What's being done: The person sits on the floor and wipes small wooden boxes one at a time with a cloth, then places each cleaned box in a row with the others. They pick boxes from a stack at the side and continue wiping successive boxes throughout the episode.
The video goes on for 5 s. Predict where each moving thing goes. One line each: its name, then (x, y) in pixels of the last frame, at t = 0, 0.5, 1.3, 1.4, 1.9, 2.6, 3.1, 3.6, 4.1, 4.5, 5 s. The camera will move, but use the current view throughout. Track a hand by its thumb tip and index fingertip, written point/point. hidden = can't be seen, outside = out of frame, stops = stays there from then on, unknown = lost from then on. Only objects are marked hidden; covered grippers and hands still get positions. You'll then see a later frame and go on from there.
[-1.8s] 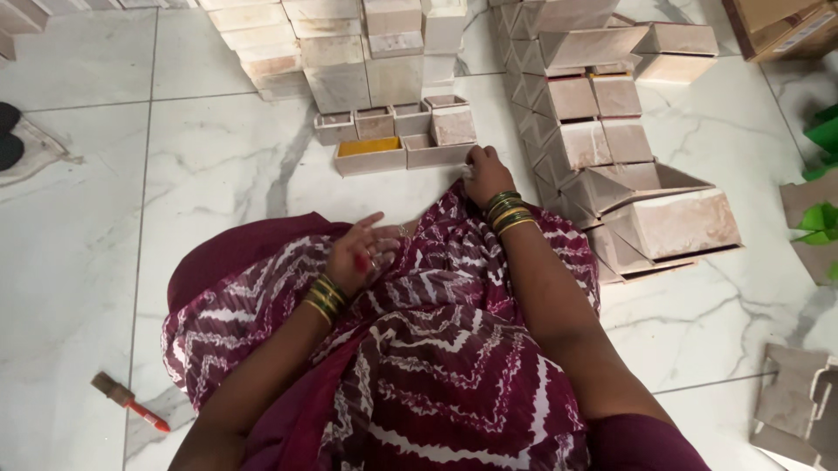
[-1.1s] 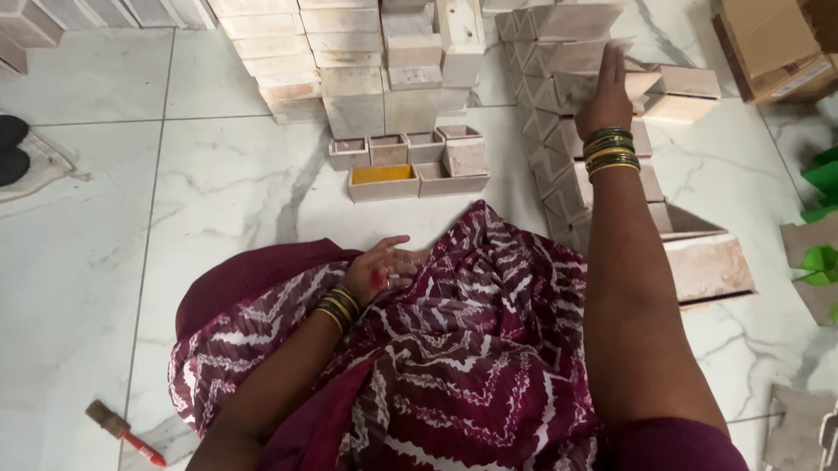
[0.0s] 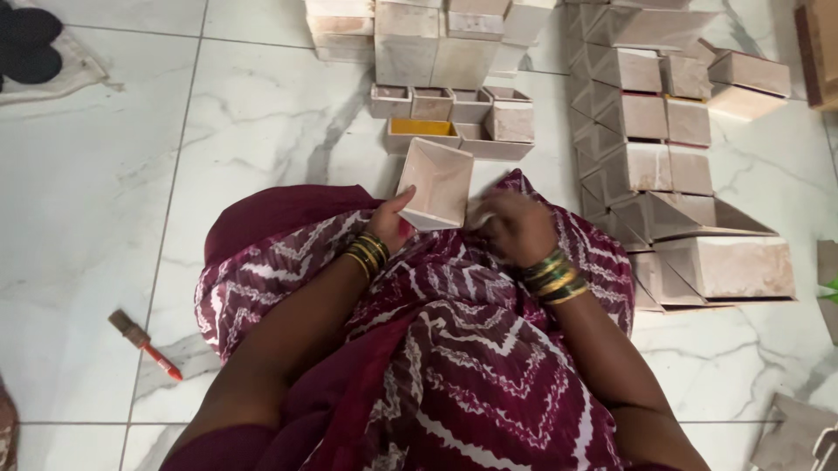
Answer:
crumpled off-white cloth: (479, 216) (451, 206) (450, 220) (441, 236) (501, 189) (534, 198) (512, 205) (504, 208) (495, 198) (489, 198) (487, 200)
pale angled wooden box: (436, 183) (457, 205) (459, 217) (458, 214) (442, 194) (373, 147) (348, 140) (357, 138) (328, 118) (344, 121) (342, 124)
left hand: (410, 186)/(425, 184) (436, 213)/(442, 186) (435, 210)/(447, 189) (432, 207)/(443, 187) (404, 188)/(416, 171) (339, 153)/(352, 152) (320, 140)/(317, 137) (338, 150)/(340, 147) (339, 132)/(332, 113) (335, 130)/(346, 117) (336, 132)/(344, 122)
right hand: (491, 215)/(478, 205) (443, 233)/(446, 201) (458, 235)/(452, 212) (450, 247)/(437, 226) (516, 195)/(510, 180) (551, 184)/(551, 181) (526, 193)/(527, 187) (516, 194)/(517, 188) (505, 185)/(502, 179) (499, 183)/(497, 178) (498, 185)/(494, 180)

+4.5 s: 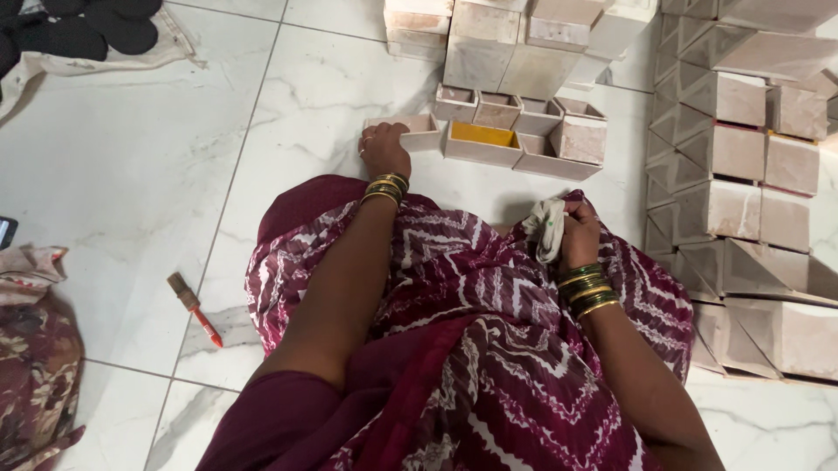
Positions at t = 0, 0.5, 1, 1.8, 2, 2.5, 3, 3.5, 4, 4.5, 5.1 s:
crumpled off-white cloth: (546, 228) (543, 230) (542, 229) (538, 228) (537, 229) (536, 230) (540, 237) (565, 235) (611, 180) (757, 41) (663, 153)
pale angled wooden box: (775, 51) (775, 51) (775, 51) (775, 51) (775, 51) (775, 51) (775, 51) (775, 51) (775, 51) (798, 49) (685, 103)
left hand: (395, 138)/(407, 126) (395, 141)/(405, 131) (403, 142)/(408, 135) (423, 138)/(424, 129) (424, 140)/(425, 130) (421, 148)/(386, 103) (414, 138)/(368, 132) (461, 185)/(425, 155) (494, 237)/(504, 223) (490, 188)/(502, 197) (485, 181)/(502, 196)
right hand: (559, 213)/(558, 208) (558, 215)/(555, 209) (556, 215)/(555, 210) (550, 218)/(550, 213) (549, 218)/(549, 213) (548, 218)/(547, 214) (549, 225)/(547, 218) (579, 222)/(577, 216) (633, 165)/(630, 148) (755, 37)/outside (674, 139)/(680, 124)

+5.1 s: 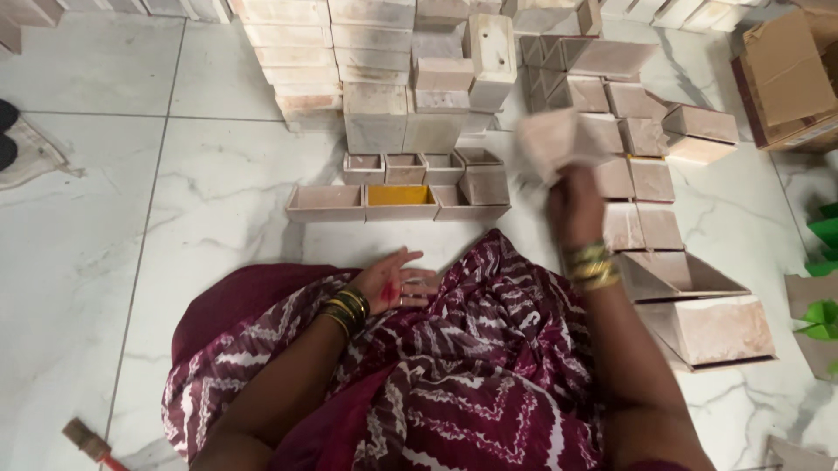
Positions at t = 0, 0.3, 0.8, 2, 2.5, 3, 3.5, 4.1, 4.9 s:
crumpled off-white cloth: (555, 199) (440, 317) (444, 285) (453, 282) (468, 275) (441, 298) (444, 319) (486, 286) (457, 304)
pale angled wooden box: (563, 143) (436, 276) (439, 272) (438, 270) (439, 284) (444, 284) (439, 275) (443, 269) (435, 259)
left hand: (403, 247)/(424, 255) (407, 257)/(433, 271) (421, 290)/(428, 283) (423, 298)/(426, 282) (427, 308)/(433, 296) (431, 310)/(431, 274) (426, 298)/(423, 262) (399, 273)/(423, 273) (402, 272)/(421, 283)
right hand: (561, 185)/(562, 172) (451, 304)/(443, 294) (437, 311)/(430, 287) (436, 313)/(426, 291) (439, 305)/(436, 291) (445, 314)/(440, 287) (443, 330)/(439, 307) (498, 272)/(492, 260) (455, 307)/(464, 288)

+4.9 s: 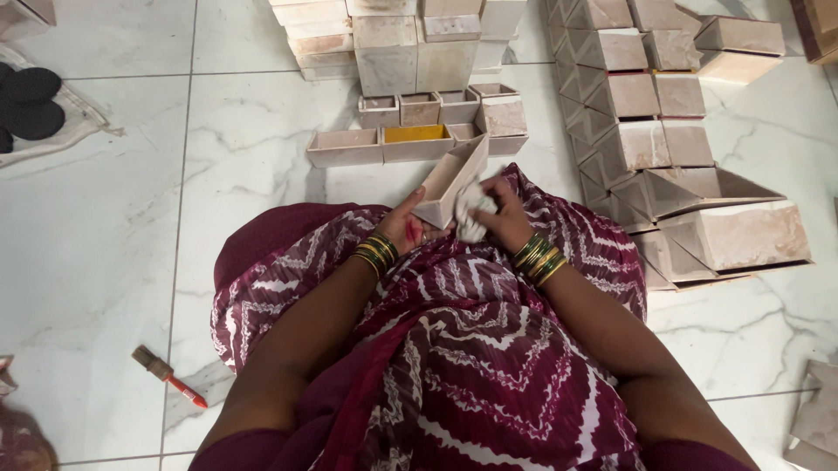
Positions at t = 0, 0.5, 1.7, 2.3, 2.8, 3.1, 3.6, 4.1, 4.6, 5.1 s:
crumpled off-white cloth: (473, 212) (513, 185) (505, 189) (482, 210) (477, 225) stops
pale angled wooden box: (452, 181) (457, 201) (453, 194) (344, 119) (275, 99) (305, 110) (311, 114) stops
left hand: (420, 185)/(440, 201) (418, 188)/(446, 204) (396, 175)/(425, 178) (272, 122)/(282, 104) (234, 75)/(224, 80) (276, 87)/(253, 79) (290, 101)/(253, 92) (291, 98)/(262, 97) (284, 95)/(264, 94) (289, 95)/(269, 92)
right hand: (471, 215)/(479, 195) (510, 181)/(509, 168) (512, 178)/(509, 168) (479, 199)/(476, 191) (475, 217)/(472, 208) (481, 218)/(477, 214) stops

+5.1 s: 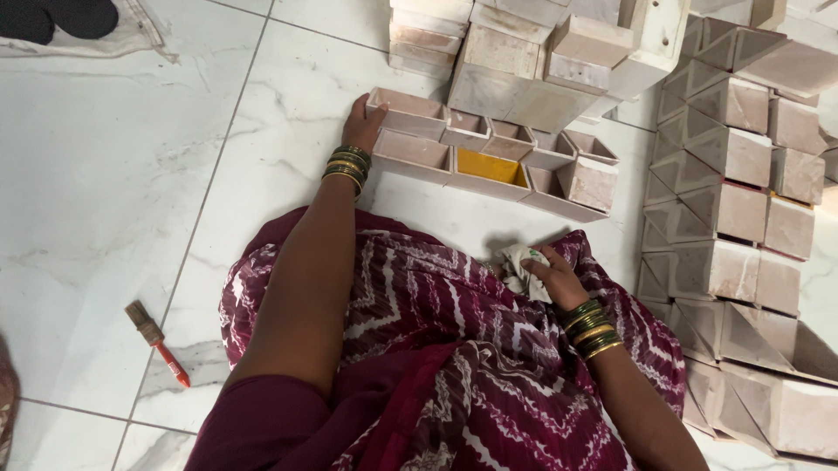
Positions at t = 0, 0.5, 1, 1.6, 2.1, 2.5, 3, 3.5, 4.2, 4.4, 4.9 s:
crumpled off-white cloth: (525, 271) (538, 261) (570, 235) (563, 233) (566, 232) (565, 233) (560, 232) (557, 232) (583, 231) (573, 226) (571, 219)
left hand: (392, 94)/(371, 80) (400, 94)/(381, 84) (395, 92)/(380, 85) (391, 94)/(378, 84) (392, 92)/(379, 81) (392, 93)/(379, 83) (391, 94)/(376, 83) (390, 97)/(376, 85) (382, 91)/(354, 76) (368, 91)/(326, 67) (443, 209)/(429, 161)
right hand: (527, 263)/(522, 256) (544, 254)/(548, 243) (578, 219)/(624, 198) (574, 212)/(623, 183) (577, 211)/(625, 180) (576, 214)/(626, 179) (572, 212)/(626, 184) (568, 211)/(625, 182) (604, 216)/(657, 193) (572, 218)/(601, 207) (583, 213)/(599, 208)

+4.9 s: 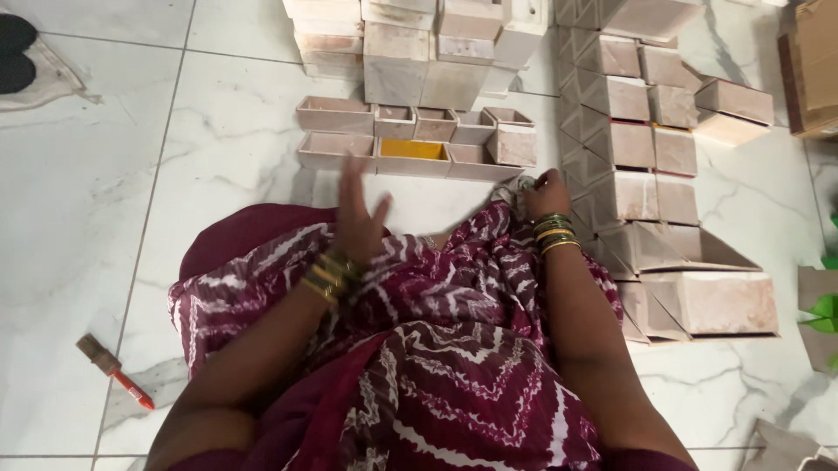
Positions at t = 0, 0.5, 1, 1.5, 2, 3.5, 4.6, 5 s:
crumpled off-white cloth: (516, 192) (547, 179) (524, 197) (601, 109) (617, 59) (437, 209) (432, 227) (464, 206)
pale angled wooden box: (648, 14) (648, 14) (648, 14) (648, 14) (644, 6) (430, 219) (422, 204) (421, 207)
left hand: (389, 197)/(367, 154) (392, 229)/(401, 216) (396, 229)/(413, 226) (407, 234)/(420, 234) (403, 227)/(419, 232) (423, 216)/(425, 191) (405, 200)/(401, 182) (394, 198)/(410, 204)
right hand: (525, 184)/(538, 178) (556, 176)/(559, 165) (509, 199)/(511, 180) (597, 101)/(612, 97) (616, 46)/(631, 29) (443, 228)/(442, 204) (450, 241)/(437, 231) (469, 217)/(471, 195)

